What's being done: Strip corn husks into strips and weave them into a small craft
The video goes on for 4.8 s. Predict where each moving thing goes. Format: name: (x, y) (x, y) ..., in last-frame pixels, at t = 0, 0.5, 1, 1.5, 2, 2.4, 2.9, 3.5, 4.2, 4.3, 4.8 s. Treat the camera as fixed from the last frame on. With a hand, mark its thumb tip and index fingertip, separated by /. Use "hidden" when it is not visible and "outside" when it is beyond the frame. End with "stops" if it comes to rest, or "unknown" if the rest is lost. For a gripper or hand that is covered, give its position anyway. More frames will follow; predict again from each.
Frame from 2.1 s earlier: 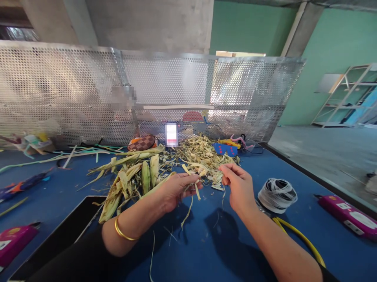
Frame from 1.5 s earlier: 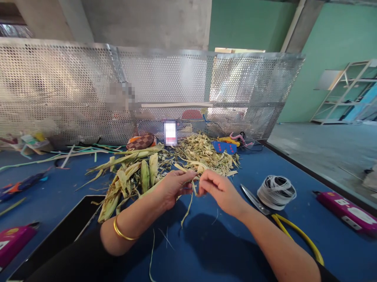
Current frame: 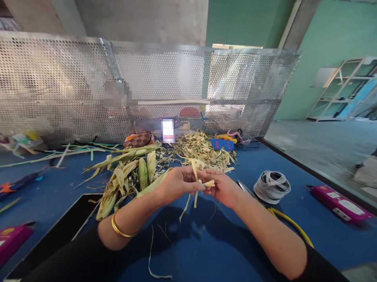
small woven corn husk craft: (199, 182) (194, 173) (195, 178) (196, 179) (194, 174) (195, 175) (196, 176) (195, 176) (196, 177) (196, 178) (197, 180)
left hand: (208, 188)/(207, 184) (198, 173)/(196, 175) (198, 175)/(199, 175) (197, 174)/(198, 178) (194, 171)/(197, 172) (196, 173)/(199, 175) (195, 172)/(198, 174) (199, 173)/(197, 177) (198, 177)/(197, 182) stops
right hand: (199, 175)/(203, 178) (200, 173)/(199, 172) (196, 182)/(193, 182) (199, 179)/(203, 186) (198, 180)/(194, 179) (199, 182)/(196, 186) (203, 180)/(200, 183) (210, 171)/(209, 171) (202, 175)/(203, 180) stops

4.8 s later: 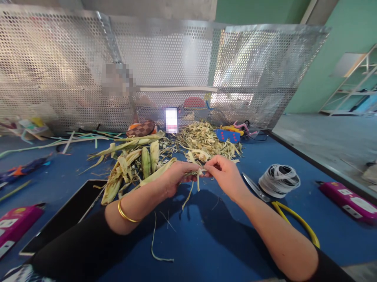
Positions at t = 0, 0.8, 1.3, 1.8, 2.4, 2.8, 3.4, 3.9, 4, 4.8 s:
small woven corn husk craft: (200, 171) (196, 168) (192, 166) (187, 156) (174, 147) (183, 156) (185, 159) (185, 157) (185, 157) (188, 156)
scissors with red and yellow handles: (269, 201) (269, 201) (269, 203) (240, 188) (200, 169) (202, 172) (202, 171) (202, 171) (202, 171) (208, 164)
left hand: (202, 170)/(203, 173) (199, 168)/(195, 176) (195, 166)/(190, 173) (190, 156)/(186, 162) (177, 145)/(175, 151) (188, 155)/(187, 161) (188, 158)/(188, 161) (188, 156)/(188, 162) (188, 157)/(188, 162) (191, 154)/(191, 160)
right hand: (205, 167)/(207, 170) (216, 167)/(215, 161) (285, 222)/(271, 198) unknown

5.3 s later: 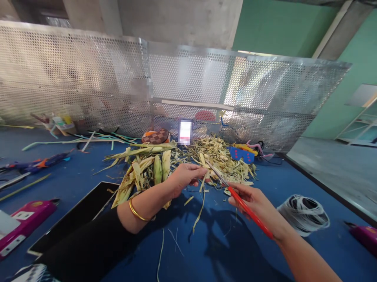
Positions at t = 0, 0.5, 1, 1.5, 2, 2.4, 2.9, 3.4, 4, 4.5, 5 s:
small woven corn husk craft: (206, 171) (205, 173) (205, 172) (206, 169) (222, 188) (213, 176) (190, 157) (198, 163) stops
scissors with red and yellow handles: (229, 188) (226, 190) (226, 191) (234, 180) (235, 182) (242, 180) (229, 190) stops
left hand: (210, 171)/(209, 176) (207, 173)/(207, 177) (208, 173)/(206, 177) (207, 169)/(204, 167) (225, 189)/(218, 189) (216, 177)/(214, 178) (192, 155)/(192, 156) (201, 163)/(199, 165) (202, 160)/(199, 162) stops
right hand: (224, 198)/(221, 183) (222, 202)/(217, 189) (221, 201)/(217, 190) (227, 191)/(229, 177) (225, 190)/(231, 177) (229, 187)/(234, 173) (223, 198)/(224, 183) (220, 200)/(221, 184) stops

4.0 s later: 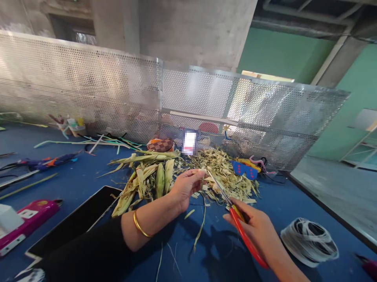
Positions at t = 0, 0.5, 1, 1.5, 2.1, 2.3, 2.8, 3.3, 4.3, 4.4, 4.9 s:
small woven corn husk craft: (203, 172) (204, 172) (203, 173) (201, 171) (203, 166) (207, 170) (210, 182) stops
scissors with red and yellow handles: (231, 208) (232, 208) (231, 209) (234, 205) (227, 223) stops
left hand: (207, 173)/(203, 174) (207, 172)/(204, 173) (205, 173)/(204, 173) (203, 170)/(202, 171) (205, 165)/(204, 168) (210, 168)/(208, 171) (220, 181)/(211, 187) (212, 179)/(207, 185) (214, 179)/(211, 171) (215, 179)/(210, 176) (203, 160)/(207, 175)
right hand: (224, 214)/(225, 201) (225, 215)/(225, 201) (225, 216)/(224, 200) (230, 211)/(229, 197) (234, 218)/(224, 208) (209, 182)/(204, 187) (206, 186)/(205, 199) (206, 187)/(204, 199) (210, 183)/(208, 194) (209, 184)/(206, 194) (207, 185)/(205, 194)

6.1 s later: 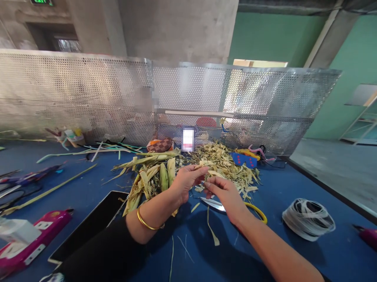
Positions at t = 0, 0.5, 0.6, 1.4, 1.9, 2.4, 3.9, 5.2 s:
small woven corn husk craft: (207, 174) (202, 169) (201, 169) (190, 159) (186, 156) (181, 155) (196, 163) (222, 180)
scissors with red and yellow handles: (230, 210) (230, 210) (230, 210) (232, 211) (237, 206) (214, 207) (247, 225) (248, 223)
left hand: (211, 168)/(206, 172) (205, 165)/(200, 168) (205, 165)/(199, 168) (200, 161)/(194, 164) (197, 159)/(191, 161) (193, 155)/(188, 157) (206, 167)/(202, 168) (223, 187)/(219, 193)
right hand: (203, 182)/(206, 188) (207, 180)/(207, 185) (205, 181)/(205, 185) (254, 224)/(236, 207) (255, 225)/(236, 198) (221, 212)/(211, 211) (257, 235)/(246, 220) (222, 177)/(223, 185)

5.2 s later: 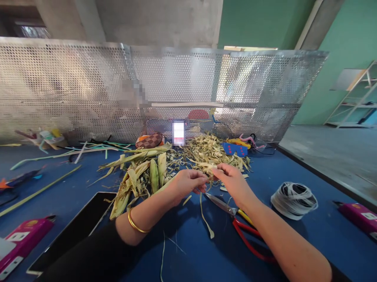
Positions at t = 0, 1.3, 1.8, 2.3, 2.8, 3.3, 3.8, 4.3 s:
small woven corn husk craft: (210, 172) (202, 177) (202, 175) (204, 172) (202, 174) (200, 178) (209, 175) (211, 173)
left hand: (211, 178)/(208, 185) (205, 172)/(203, 175) (203, 171)/(201, 175) (206, 169)/(199, 181) (204, 171)/(200, 179) (206, 174)/(200, 178) (211, 189)/(210, 192) (217, 190)/(212, 194)
right hand: (211, 168)/(212, 176) (199, 181)/(202, 185) (204, 180)/(204, 184) (208, 177)/(209, 182) (202, 182)/(203, 188) (203, 187)/(201, 192) (207, 176)/(209, 180) (209, 173)/(211, 177)

